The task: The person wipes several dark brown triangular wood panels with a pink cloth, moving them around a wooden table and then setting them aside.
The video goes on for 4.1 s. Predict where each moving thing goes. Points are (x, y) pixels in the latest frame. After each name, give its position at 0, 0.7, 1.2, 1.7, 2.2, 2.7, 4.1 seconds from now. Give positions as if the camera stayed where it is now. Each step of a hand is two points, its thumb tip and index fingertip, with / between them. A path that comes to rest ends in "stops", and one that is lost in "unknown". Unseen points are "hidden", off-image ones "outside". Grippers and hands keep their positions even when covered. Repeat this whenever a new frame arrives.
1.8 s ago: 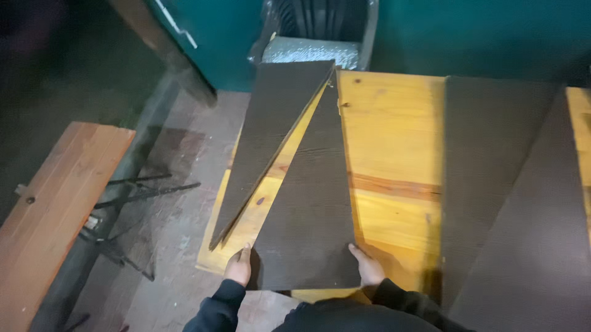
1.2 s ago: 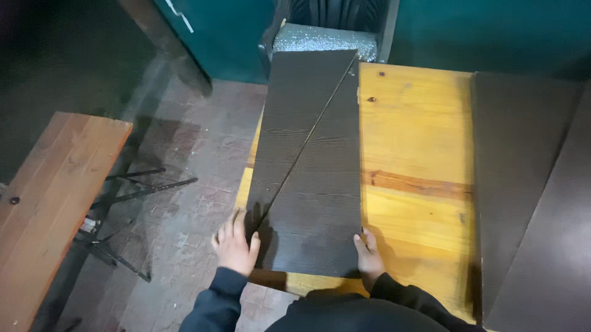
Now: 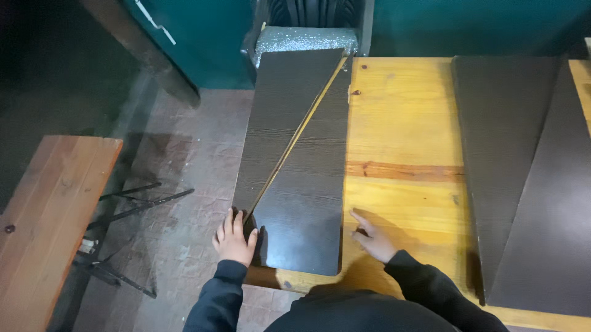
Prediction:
dark brown triangular wood panel: (503, 134) (503, 134) (503, 134) (503, 134) (486, 112) (359, 101) (277, 122)
left hand: (255, 232)/(242, 214) (411, 282)/(409, 276) (463, 280)/(460, 283) (499, 284)/(484, 280) (445, 284)/(430, 279) (320, 285)/(312, 281) (240, 252)/(214, 229)
right hand: (355, 235)/(353, 214) (477, 264)/(468, 258) (547, 277)/(536, 273) (567, 177)/(523, 176) (494, 167)/(497, 163) (367, 163)/(374, 154) (285, 168)/(285, 175)

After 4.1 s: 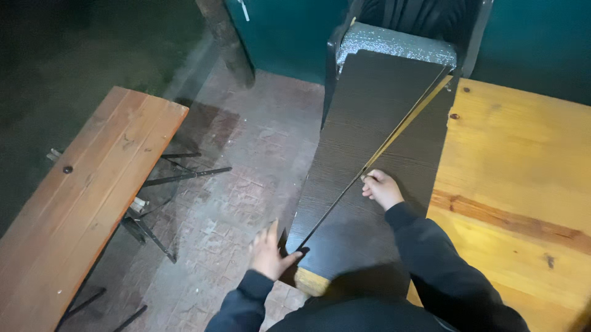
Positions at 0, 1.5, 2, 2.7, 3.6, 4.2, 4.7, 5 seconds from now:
dark brown triangular wood panel: outside outside outside outside (577, 285) (419, 221) (397, 215) (393, 212)
left hand: (300, 253)/(276, 221) (468, 304)/(474, 300) outside (533, 331)/(519, 328) (482, 303)/(462, 302) (341, 252)/(330, 257) (320, 260)/(313, 239) (304, 236)/(304, 218)
right hand: (365, 178)/(362, 184) (587, 324)/(581, 322) outside outside outside/(576, 330) (455, 267)/(446, 259) (437, 257)/(428, 254) (442, 254)/(430, 253)

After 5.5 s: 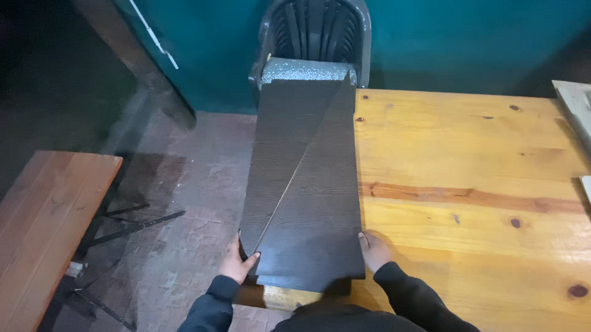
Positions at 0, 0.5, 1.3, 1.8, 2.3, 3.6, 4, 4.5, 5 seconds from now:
dark brown triangular wood panel: (320, 207) (321, 221) stops
left hand: (257, 254)/(236, 232) (254, 243)/(242, 227) (432, 310)/(430, 289) outside/(438, 301) (450, 313)/(439, 296) (482, 291)/(506, 270) outside outside/(558, 290) outside/(553, 296)
right hand: (361, 233)/(360, 236) (375, 245)/(373, 246) (527, 320)/(526, 311) (515, 331)/(510, 320) unknown

